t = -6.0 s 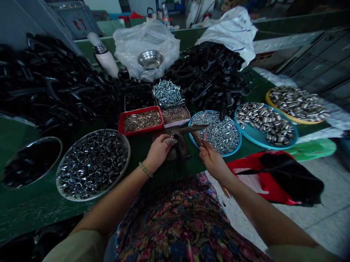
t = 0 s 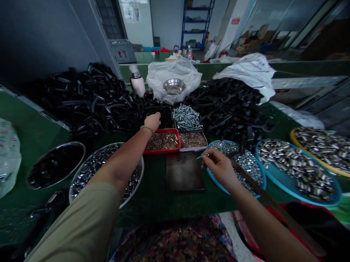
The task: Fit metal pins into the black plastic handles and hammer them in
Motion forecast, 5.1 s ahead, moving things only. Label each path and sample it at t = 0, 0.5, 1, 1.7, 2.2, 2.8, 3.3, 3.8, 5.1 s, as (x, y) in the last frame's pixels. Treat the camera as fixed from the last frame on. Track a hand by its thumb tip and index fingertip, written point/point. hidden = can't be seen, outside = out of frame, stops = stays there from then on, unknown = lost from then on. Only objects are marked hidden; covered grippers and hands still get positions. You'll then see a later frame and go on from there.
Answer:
silver bolt: (200, 156) (186, 167) (184, 182) (177, 182) (219, 184) (229, 182) (231, 176) (235, 182) (214, 198)
small black plastic cap: hidden (189, 174) (180, 188) (180, 192) (204, 192) (233, 193) (233, 185) (239, 188) hidden
left hand: (160, 123)/(161, 119) (186, 172)/(183, 160) (179, 192)/(180, 184) (136, 158)/(137, 159) (217, 185)/(215, 173) (226, 172)/(225, 170) (211, 168)/(213, 169) (209, 178)/(210, 168) (203, 196)/(211, 178)
right hand: (202, 157)/(202, 157) (185, 170)/(182, 167) (188, 179)/(187, 181) (182, 196)/(177, 191) (226, 200)/(219, 190) (237, 198)/(232, 189) (235, 186)/(233, 179) (241, 189)/(238, 183) (216, 198)/(210, 188)

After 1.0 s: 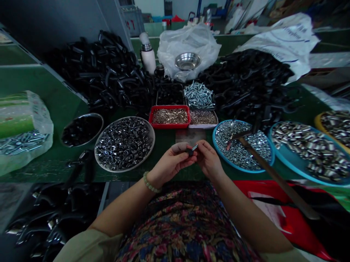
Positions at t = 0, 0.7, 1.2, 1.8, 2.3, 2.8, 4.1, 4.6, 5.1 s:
silver bolt: (194, 148) (186, 149) (227, 153) (237, 153) (240, 149) (244, 153) (221, 160) (208, 147) (206, 145)
small black plastic cap: (190, 152) (189, 157) (211, 159) (240, 163) (241, 156) (246, 159) hidden (215, 154) (210, 153)
black plastic handle: hidden hidden hidden hidden hidden hidden hidden (115, 84) (148, 114)
left hand: (189, 154)/(190, 149) (149, 128)/(149, 130) (224, 154)/(224, 145) (236, 145)/(235, 143) (220, 142)/(222, 143) (216, 151)/(219, 143) (213, 154)/(222, 141) (132, 86)/(129, 82) (119, 85)/(120, 82)
right hand: (198, 145)/(196, 148) (190, 160)/(186, 157) (232, 167)/(226, 157) (243, 167)/(240, 159) (243, 157)/(241, 152) (248, 160)/(246, 155) (224, 161)/(218, 155) (218, 155)/(215, 150) (212, 154)/(209, 149)

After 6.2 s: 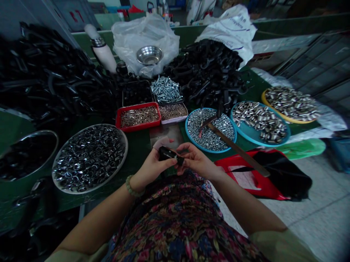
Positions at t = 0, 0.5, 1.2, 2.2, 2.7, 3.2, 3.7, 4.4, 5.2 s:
wooden-handled hammer: (224, 138) (224, 138) (224, 138) (213, 128) (186, 132) (213, 129) (224, 137) stops
black plastic handle: (167, 154) (154, 143) (165, 142) (167, 142) (166, 142) (168, 135) (168, 133) (158, 138) (157, 141)
left hand: (176, 161)/(171, 141) (159, 149)/(153, 129) (167, 149)/(165, 135) (168, 149)/(166, 135) (168, 149)/(164, 134) (166, 137)/(170, 131) (172, 132)/(163, 122) (164, 139)/(156, 130) (161, 144)/(154, 131)
right hand: (182, 161)/(179, 150) (164, 147)/(167, 144) (148, 114)/(148, 115) (205, 130)/(209, 122) (180, 138)/(173, 128) (215, 131)/(215, 125) (250, 122)/(251, 120) (178, 137)/(179, 132) (175, 137)/(174, 131)

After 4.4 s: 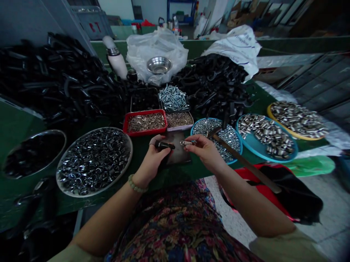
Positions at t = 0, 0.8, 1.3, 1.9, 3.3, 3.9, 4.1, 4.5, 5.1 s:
black plastic handle: (165, 146) (164, 148) (164, 152) (161, 149) (163, 156) (167, 156) (168, 155) (152, 151) (165, 155)
shiny metal sleeve: (187, 143) (182, 146) (173, 147) (170, 145) (164, 148) (172, 151) (173, 150) (166, 147) (175, 151)
black forked plastic lever handle: hidden hidden hidden hidden (193, 153) (197, 177) (192, 180) (160, 145) (165, 144)
left hand: (171, 147)/(163, 138) (168, 153)/(161, 139) (173, 153)/(161, 133) (171, 152)/(159, 132) (168, 152)/(166, 150) (173, 158)/(172, 154) (175, 156)/(175, 152) (160, 152)/(160, 141) (151, 117)/(152, 117)
right hand: (186, 147)/(187, 141) (183, 147)/(181, 140) (176, 143)/(178, 140) (176, 146)/(172, 143) (191, 147)/(187, 144) (176, 147)/(182, 159) (176, 146)/(181, 158) (165, 122)/(163, 129) (164, 121)/(163, 121)

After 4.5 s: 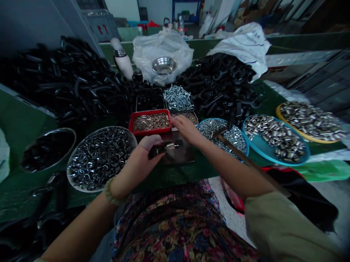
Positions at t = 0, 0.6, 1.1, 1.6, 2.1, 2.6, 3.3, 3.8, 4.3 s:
wooden-handled hammer: (234, 149) (234, 149) (234, 149) (234, 149) (223, 139) (205, 140) (197, 138) (220, 143) (238, 148)
black plastic handle: (157, 150) (169, 154) (169, 154) (169, 154) (175, 150) (177, 150) (177, 151) (170, 147) (170, 151)
shiny metal sleeve: (170, 146) (179, 150) (179, 150) (179, 150) (178, 147) (180, 147) (180, 148) (178, 140) hidden
black forked plastic lever handle: (164, 144) (169, 143) (169, 143) (169, 143) hidden hidden hidden (180, 152) (181, 155)
left hand: (164, 150)/(165, 139) (155, 116)/(157, 116) (154, 113)/(157, 106) (167, 138)/(166, 129) (172, 145)/(176, 135) (175, 145)/(179, 142) (172, 154)/(175, 141) (171, 149)/(173, 152) (181, 115)/(181, 117)
right hand: (170, 121)/(168, 128) (169, 121)/(168, 120) (187, 139)/(186, 139) (185, 144)/(185, 143) (223, 141)/(222, 137) (206, 145)/(200, 138) (198, 141)/(193, 134) (197, 126)/(196, 124) (187, 118)/(185, 118)

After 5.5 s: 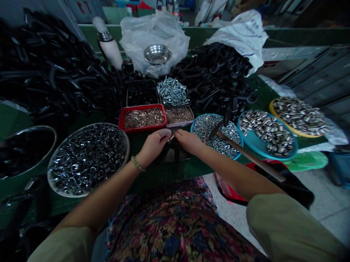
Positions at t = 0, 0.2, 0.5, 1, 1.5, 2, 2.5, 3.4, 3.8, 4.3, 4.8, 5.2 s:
wooden-handled hammer: (232, 144) (232, 144) (232, 144) (232, 144) (232, 144) (206, 138) (187, 131) (205, 134) (208, 137) (203, 140) (204, 141) (196, 146)
left hand: (170, 135)/(172, 136) (170, 142)/(171, 142) (170, 143)/(170, 144) (169, 146)/(169, 145) (170, 152)/(171, 147) (169, 154)/(171, 147) (167, 153)/(171, 148) (177, 113)/(176, 116) (177, 113)/(179, 113) (174, 143)/(175, 143) (172, 148)/(173, 145) (165, 157)/(166, 146)
right hand: (177, 139)/(175, 139) (178, 138)/(174, 136) (186, 138)/(180, 133) (213, 145)/(207, 140) (207, 141)/(202, 136) (208, 143)/(204, 135) (191, 140)/(186, 128) (205, 142)/(203, 131) (207, 143)/(205, 134) (204, 146)/(200, 137) (204, 148)/(200, 139) (193, 154)/(189, 139)

